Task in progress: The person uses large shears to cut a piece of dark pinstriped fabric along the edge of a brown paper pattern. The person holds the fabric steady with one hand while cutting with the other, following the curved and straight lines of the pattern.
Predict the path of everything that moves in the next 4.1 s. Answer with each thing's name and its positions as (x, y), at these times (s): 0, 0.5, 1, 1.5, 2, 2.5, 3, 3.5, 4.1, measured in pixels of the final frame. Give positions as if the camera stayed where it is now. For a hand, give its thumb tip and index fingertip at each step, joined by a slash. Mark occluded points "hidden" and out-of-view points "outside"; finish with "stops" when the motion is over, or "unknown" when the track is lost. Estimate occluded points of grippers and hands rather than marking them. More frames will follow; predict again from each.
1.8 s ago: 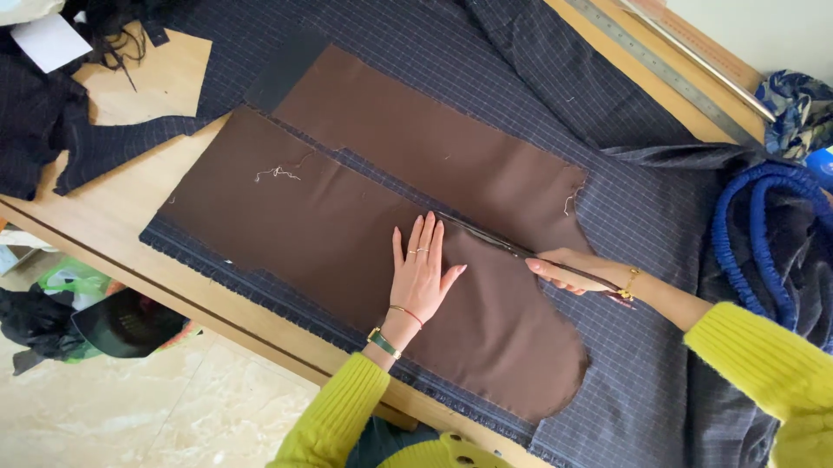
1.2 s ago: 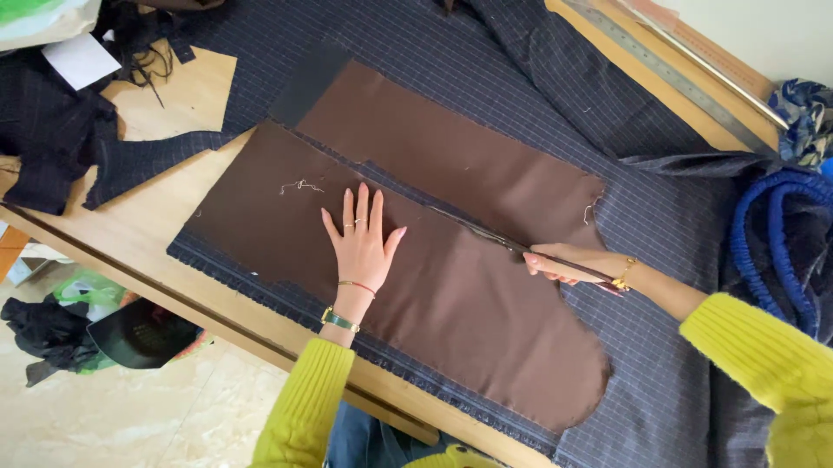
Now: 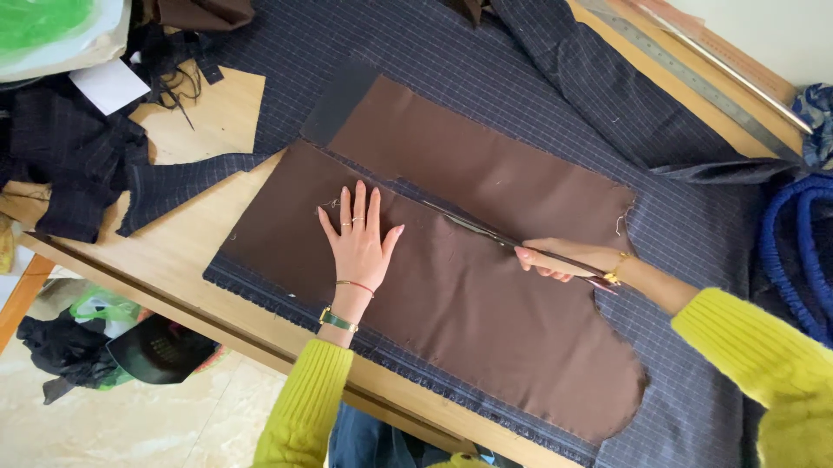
large tailor's shears: (514, 243) (498, 235) (468, 220) (449, 211) (438, 203) (406, 188) (386, 181) (378, 178) (369, 176)
left hand: (403, 224)/(377, 189) (385, 216)/(361, 179) (360, 200)/(334, 164) (342, 189)/(315, 154) (332, 181)/(306, 147) (325, 180)/(300, 147) (320, 178)/(294, 145) (306, 164)/(286, 142) (300, 171)/(280, 144)
right hand: (518, 254)/(529, 270) (499, 243)/(520, 261) (463, 227)/(482, 246) (442, 217)/(459, 235) (427, 209)/(452, 229) (402, 196)/(425, 218) (378, 189)/(405, 210) (373, 186)/(402, 209) (361, 181)/(392, 204)

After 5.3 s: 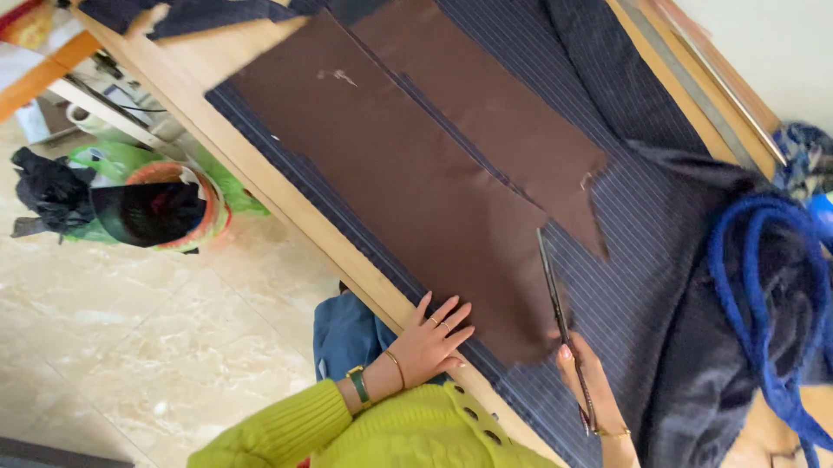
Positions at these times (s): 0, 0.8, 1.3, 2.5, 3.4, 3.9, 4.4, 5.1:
large tailor's shears: (564, 330) outside outside (568, 424) (536, 395) (529, 391) (507, 367) (505, 368)
dark pinstriped fabric strip: hidden hidden hidden hidden (354, 243) (353, 242) (352, 242) (364, 266)
left hand: (463, 364)/(472, 329) (470, 372)/(479, 358) (472, 368)/(482, 356) (493, 383)/(502, 375) (486, 379)/(495, 373) (484, 381)/(493, 376) (484, 385)/(494, 380) (417, 330)/(417, 310)
right hand: (561, 346)/(546, 339) outside/(589, 460) outside/(578, 461) (592, 446)/(561, 447) (544, 406)/(526, 402) (530, 398)/(527, 409) (509, 374)/(508, 385) (507, 374)/(505, 376)

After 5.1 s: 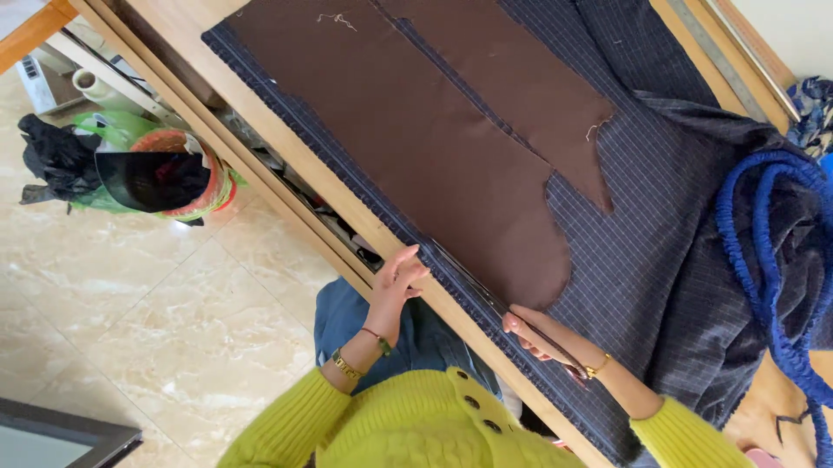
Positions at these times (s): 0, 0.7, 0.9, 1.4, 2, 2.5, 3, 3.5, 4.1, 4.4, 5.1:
large tailor's shears: (504, 309) (478, 283) (478, 283) (450, 254) (428, 240) (421, 227) (388, 197) (373, 179) (367, 171) (358, 155) (352, 152)
dark pinstriped fabric strip: (362, 198) (359, 191) (359, 191) (357, 189) (356, 190) (354, 184) (352, 179) (348, 174) (338, 166) stops
left hand: (415, 262)/(416, 246) (409, 259)/(420, 247) (408, 258)/(420, 247) (408, 258)/(419, 248) (400, 256)/(414, 249) (399, 254)/(413, 251) (391, 249)/(410, 248) (390, 246)/(409, 247) (364, 208)/(365, 197) (308, 135)/(279, 101) (308, 133)/(277, 97)
right hand: (506, 314)/(504, 319) (479, 286)/(477, 294) (480, 286)/(478, 297) (447, 255)/(455, 277) (424, 240)/(438, 261) (417, 232)/(429, 253) (386, 193)/(394, 223) (369, 173)/(380, 203) (363, 165)/(374, 196) (352, 149)/(361, 181) (347, 150)/(361, 180)

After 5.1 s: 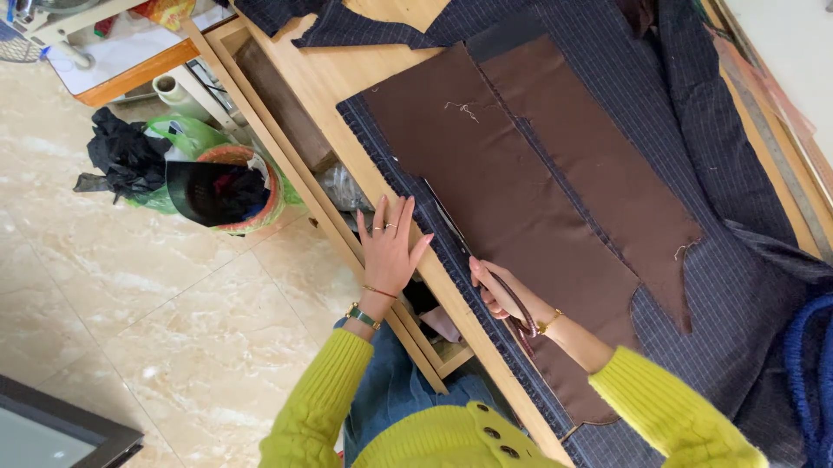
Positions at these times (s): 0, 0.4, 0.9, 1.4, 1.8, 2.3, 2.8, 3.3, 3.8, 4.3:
large tailor's shears: (472, 259) (474, 259) (474, 262) (502, 233) (503, 207) (499, 199) (499, 202) (514, 261) (470, 247) (441, 226)
dark pinstriped fabric strip: (453, 265) (454, 266) (456, 266) (448, 253) (444, 244) (442, 237) (441, 236) (453, 259) (441, 252) (423, 229)
left hand: (434, 233)/(413, 197) (439, 223)/(415, 192) (440, 224)/(415, 192) (418, 198)/(415, 189) (414, 196)/(414, 188) (413, 194)/(414, 188) (411, 192)/(412, 187) (414, 198)/(409, 197) (397, 194)/(394, 188) (398, 194)/(390, 200)
right hand: (472, 259)/(473, 284) (474, 256)/(469, 285) (472, 261)/(473, 285) (505, 222)/(501, 255) (509, 199)/(514, 225) (513, 187)/(510, 222) (510, 203)/(511, 215) (534, 251)/(503, 278) (489, 238)/(457, 258) (453, 221)/(433, 236)

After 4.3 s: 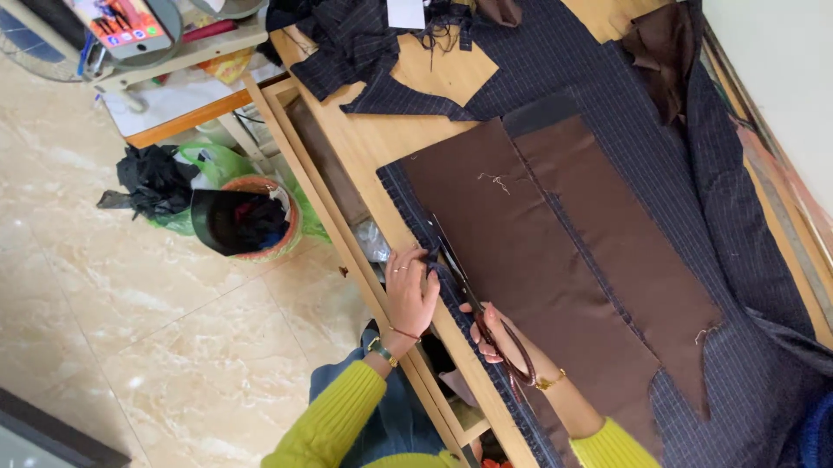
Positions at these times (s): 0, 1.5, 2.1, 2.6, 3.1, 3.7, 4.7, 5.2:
large tailor's shears: (474, 304) (457, 271) (452, 244) (450, 234) (447, 235) (552, 367) outside (538, 395)
dark pinstriped fabric strip: (456, 306) (444, 285) (447, 282) (445, 277) (444, 274) (459, 309) (525, 389) (239, 228)
left hand: (434, 269)/(425, 273) (422, 236)/(410, 228) (404, 200)/(392, 177) (404, 199)/(392, 177) (404, 197)/(392, 175) (479, 354)/(475, 297) (508, 384)/(503, 379) (200, 208)/(208, 212)
right hand: (488, 303)/(464, 310) (456, 269)/(456, 291) (446, 242)/(450, 264) (443, 234)/(450, 255) (435, 233)/(445, 255) (549, 390)/(526, 385) outside (552, 410)/(513, 396)

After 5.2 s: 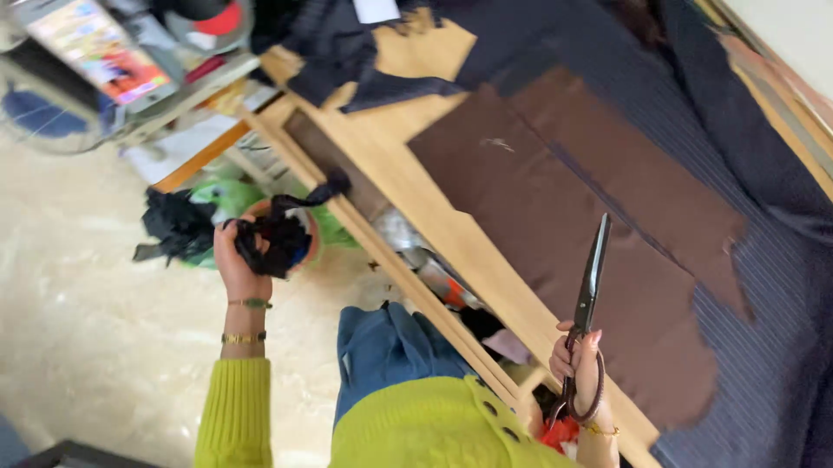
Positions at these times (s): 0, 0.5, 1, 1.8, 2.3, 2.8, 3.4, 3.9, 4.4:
large tailor's shears: (582, 322) (532, 284) (531, 282) (530, 282) (571, 315) (599, 314) (698, 406) (775, 458) (781, 450)
dark pinstriped fabric strip: (276, 234) (228, 201) (175, 255) hidden hidden hidden hidden hidden hidden
large brown sleeve pattern piece: (570, 254) (570, 254) (570, 254) (570, 254) (560, 246) (557, 249) (519, 230) stops
left hand: (238, 224)/(245, 226) (176, 208)/(177, 210) (199, 207)/(204, 222) (366, 156)/(368, 146) (485, 107)/(472, 91) (469, 110)/(485, 95) (599, 260)/(618, 239) (666, 389)/(696, 374) (681, 404)/(710, 394)
right hand: (597, 332)/(558, 330) (543, 292)/(514, 291) (539, 287)/(511, 288) (532, 293)/(508, 286) (574, 325)/(547, 316) (600, 323)/(573, 314) (673, 400)/(673, 410) (737, 449)/outside (741, 456)/(786, 464)

